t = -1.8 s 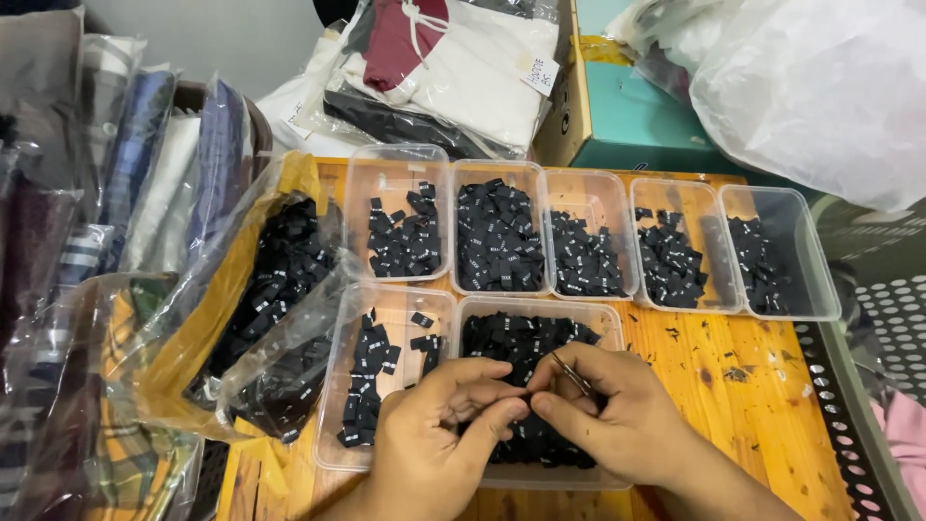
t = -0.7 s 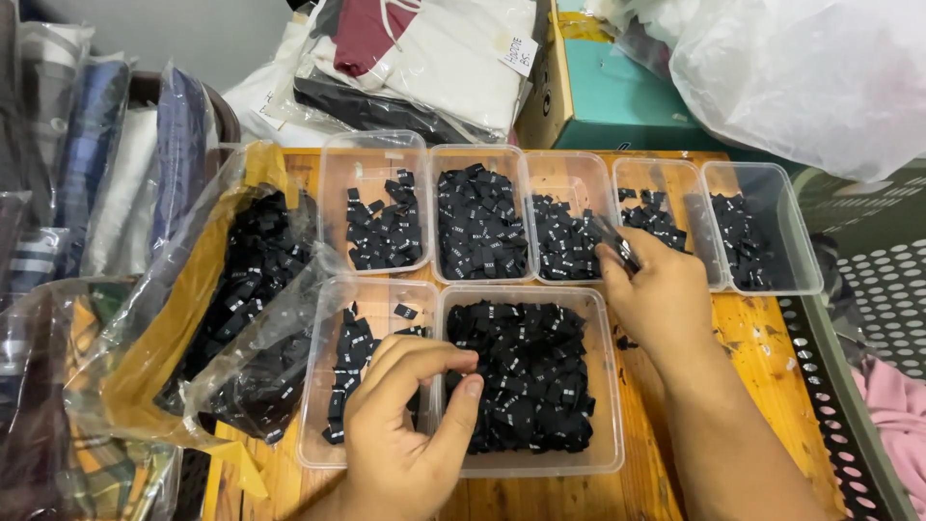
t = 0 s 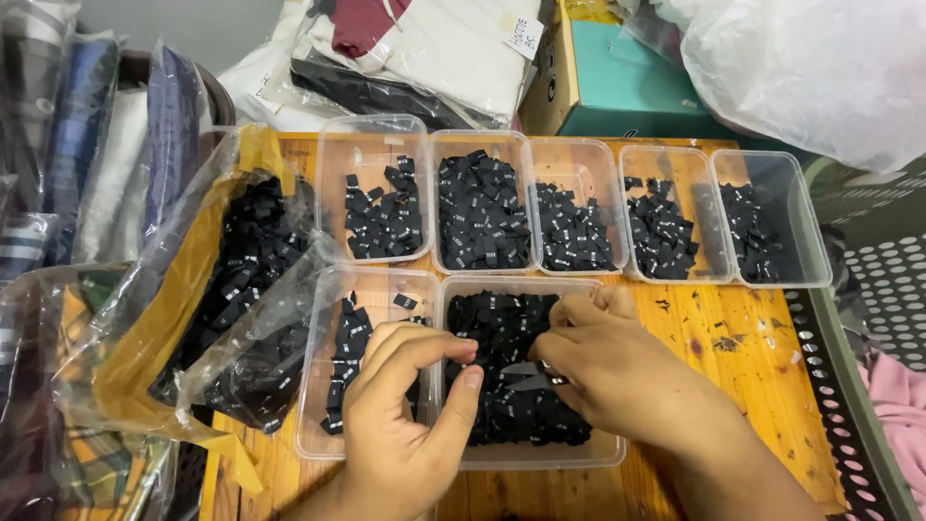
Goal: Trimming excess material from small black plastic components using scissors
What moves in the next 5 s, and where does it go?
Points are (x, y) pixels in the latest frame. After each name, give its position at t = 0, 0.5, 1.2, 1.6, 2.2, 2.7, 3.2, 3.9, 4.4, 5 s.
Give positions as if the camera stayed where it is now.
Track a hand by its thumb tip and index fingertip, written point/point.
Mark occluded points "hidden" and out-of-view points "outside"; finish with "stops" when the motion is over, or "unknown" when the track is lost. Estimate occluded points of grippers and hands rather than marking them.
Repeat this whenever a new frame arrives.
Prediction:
small black thread snips: (538, 376) (616, 322) (605, 357) (604, 346) (603, 334) (600, 335) (512, 385) (570, 355) (586, 346) (611, 338)
small bunch of black tags: hidden (538, 354) (518, 389) (520, 387) (518, 381) (507, 382) (472, 382) (468, 369) (506, 386) (482, 370)
left hand: (469, 364)/(472, 352) (490, 373)/(492, 354) (505, 393)/(511, 381) (504, 401)/(511, 371) (499, 394)/(510, 381) (489, 383)/(502, 378) (467, 376)/(471, 364) (473, 373)/(466, 363) (508, 397)/(504, 375) (482, 380)/(478, 359)
right hand: (564, 376)/(567, 376) (544, 359)/(604, 355) (525, 401)/(597, 383) (533, 392)/(590, 375) (531, 381)/(591, 368) (534, 364)/(588, 368) (519, 409)/(533, 384) (526, 390)/(571, 377) (528, 385)/(587, 373) (545, 371)/(603, 365)

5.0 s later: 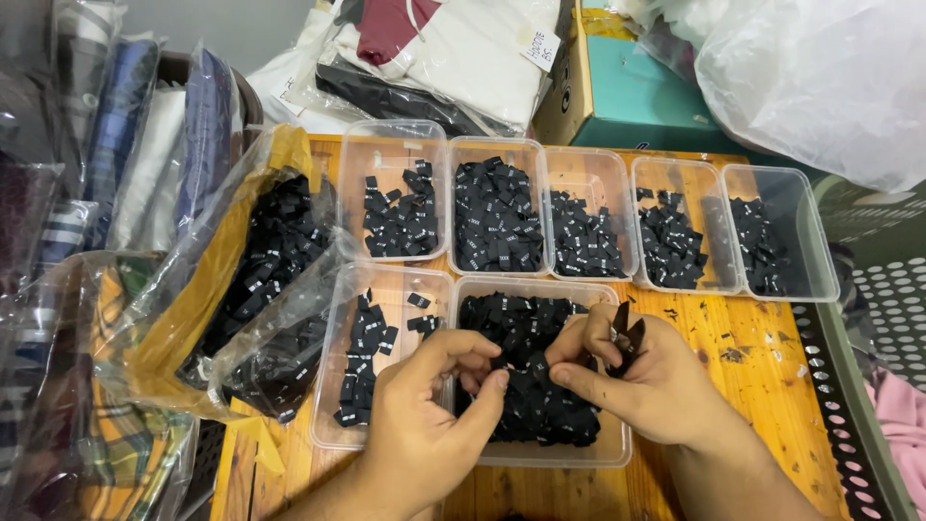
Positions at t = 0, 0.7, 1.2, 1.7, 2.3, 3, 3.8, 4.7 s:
small black thread snips: (624, 339) (547, 373) (583, 350) (544, 373) (640, 361) (636, 391) (610, 336) (543, 366)
small bunch of black tags: (499, 363) (437, 369) (423, 387) (430, 388) (449, 392) (458, 389) (430, 397) (415, 388)
left hand: (499, 373)/(496, 352) (430, 354)/(440, 353) (433, 340)/(424, 359) (435, 334)/(451, 339) (433, 339)/(483, 348) (521, 391)/(505, 376) (429, 363)/(433, 369) (409, 327)/(413, 354)
right hand: (558, 368)/(615, 364) (554, 386)/(537, 368) (596, 364)/(608, 360) (584, 372)/(584, 382) (548, 370)/(618, 379) (548, 387)/(607, 403) (568, 335)/(596, 347) (555, 385)/(571, 374)

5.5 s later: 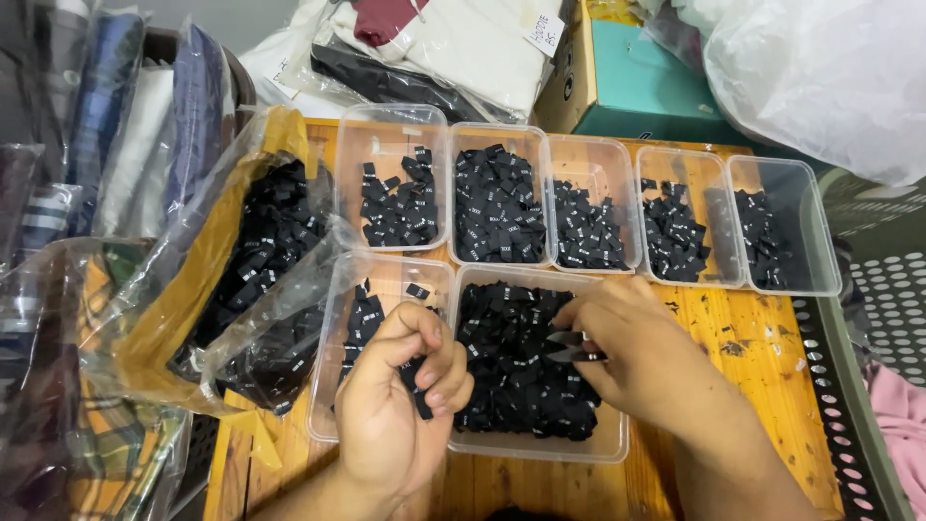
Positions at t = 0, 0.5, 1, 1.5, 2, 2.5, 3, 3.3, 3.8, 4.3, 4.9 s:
small black thread snips: (577, 347) (552, 382) (533, 402) (540, 414) (612, 332) (567, 359) (533, 330) (538, 324) (617, 326) (611, 349) (565, 329)
small bunch of black tags: (415, 385) (419, 390) (410, 386) (404, 381) (443, 336) (441, 337) (420, 326) (418, 328) (456, 346) (457, 352) (453, 354)
left hand: (422, 339)/(429, 348) (428, 339)/(442, 347) (407, 326)/(427, 352) (368, 316)/(417, 355) (371, 268)/(465, 290) (397, 263)/(473, 302) (383, 265)/(433, 291) (385, 266)/(435, 293) (529, 338)/(530, 322) (526, 341)/(521, 337) (523, 335)/(526, 325)
right hand: (583, 361)/(568, 338) (558, 380)/(577, 377) (517, 385)/(553, 385) (529, 409)/(538, 392) (591, 317)/(567, 284) (582, 352)/(533, 299) (529, 327)/(514, 282) (543, 332)/(538, 312) (560, 331)/(558, 323) (550, 343)/(543, 331) (575, 347)/(550, 308)

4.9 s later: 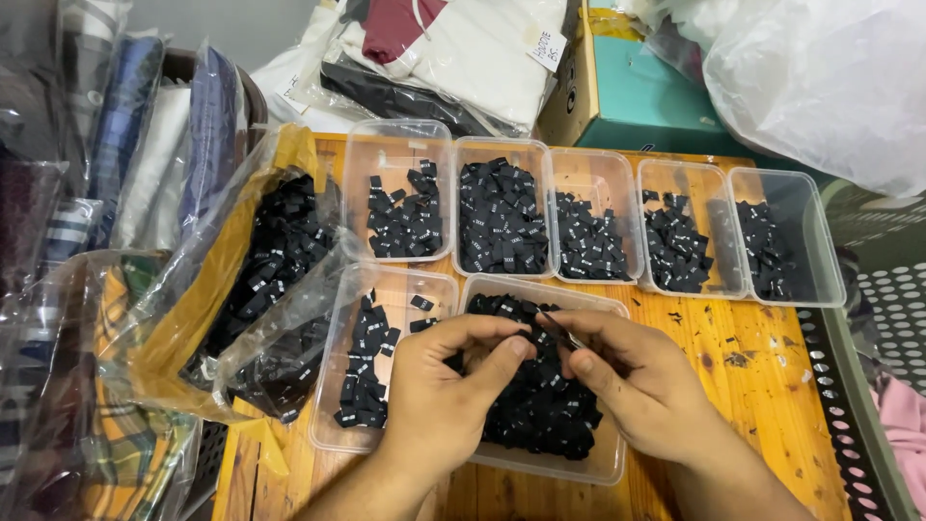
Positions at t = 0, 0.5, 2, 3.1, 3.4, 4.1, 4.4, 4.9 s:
small black thread snips: (564, 337) (567, 345) (564, 356) (565, 357) (565, 357) (567, 357) (574, 343) (576, 336)
left hand: (523, 343)/(526, 333) (524, 342)/(524, 333) (521, 344)/(524, 338) (529, 356)/(530, 347) (527, 353)/(529, 350) (527, 355)/(528, 349) (524, 346)/(527, 341) (522, 342)/(521, 310)
right hand: (574, 356)/(549, 317) (576, 362)/(566, 335) (567, 371)/(562, 345) (568, 375)/(562, 349) (567, 375)/(561, 349) (566, 375)/(560, 349) (577, 359)/(569, 333) (581, 353)/(571, 329)

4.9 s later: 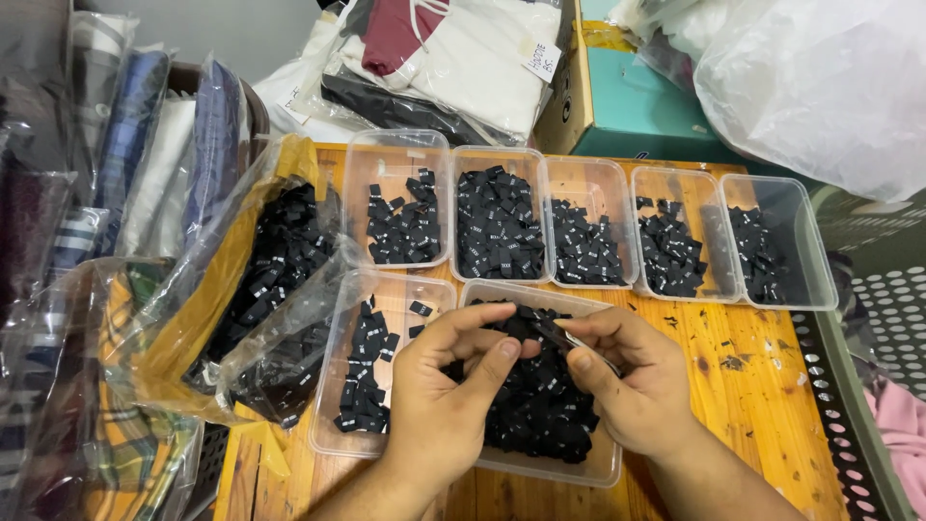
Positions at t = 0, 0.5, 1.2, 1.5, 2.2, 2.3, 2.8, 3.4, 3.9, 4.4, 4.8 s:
small black thread snips: (570, 339) (575, 322) (581, 317) (575, 317) (502, 411) (504, 415) (531, 367) (617, 315) (533, 363) (499, 366) (540, 353)
small bunch of black tags: (453, 370) (456, 386) (438, 368) (430, 362) (401, 351) (397, 352) (397, 348) (403, 353) (406, 355) stops
small black tag: (518, 329) (505, 354) (466, 318) (462, 334) hidden hidden hidden hidden hidden hidden hidden
left hand: (517, 344)/(516, 312) (505, 359)/(535, 335) (458, 331)/(476, 292) (437, 347)/(447, 345) (396, 309)/(406, 338) (397, 308)/(404, 335) (398, 312)/(409, 339) (406, 314)/(416, 336) (414, 315)/(425, 340) stops
right hand: (575, 355)/(566, 332) (584, 339)/(573, 319) (597, 334)/(583, 314) (586, 334)/(573, 311) (528, 412)/(478, 381) (519, 408)/(466, 381) (518, 374)/(497, 351) (577, 306)/(577, 285) (518, 372)/(520, 360) (503, 379)/(482, 344) (504, 367)/(488, 328)

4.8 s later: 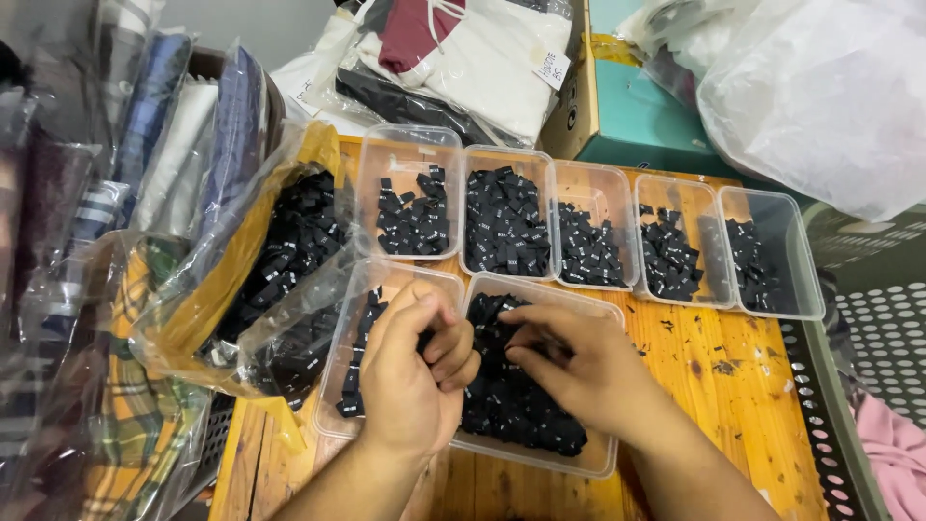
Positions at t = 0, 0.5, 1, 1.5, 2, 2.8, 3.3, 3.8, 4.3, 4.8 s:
small black thread snips: (550, 344) (612, 320) (612, 321) (572, 341) (574, 352) (574, 353) (575, 353) (577, 350) (601, 366) (600, 357)
small black tag: hidden (548, 340) (538, 339) (536, 339) (538, 343) (541, 345) (542, 347) (542, 346) (557, 353) (564, 360)
left hand: (436, 301)/(442, 326) (540, 355)/(547, 341) (532, 345)/(528, 348) (529, 346)/(526, 353) (532, 352)/(527, 356) (537, 354)/(533, 358) (537, 354)/(533, 361) (536, 355)/(533, 358) (552, 360)/(550, 357) (560, 368)/(559, 358)
right hand: (514, 357)/(500, 319) (565, 336)/(562, 299) (602, 332)/(575, 314) (587, 350)/(555, 334) (574, 365)/(556, 345) (570, 363)/(554, 343) (572, 364)/(553, 346) (574, 358)/(556, 344) (556, 368)/(567, 365) (556, 371)/(567, 362)

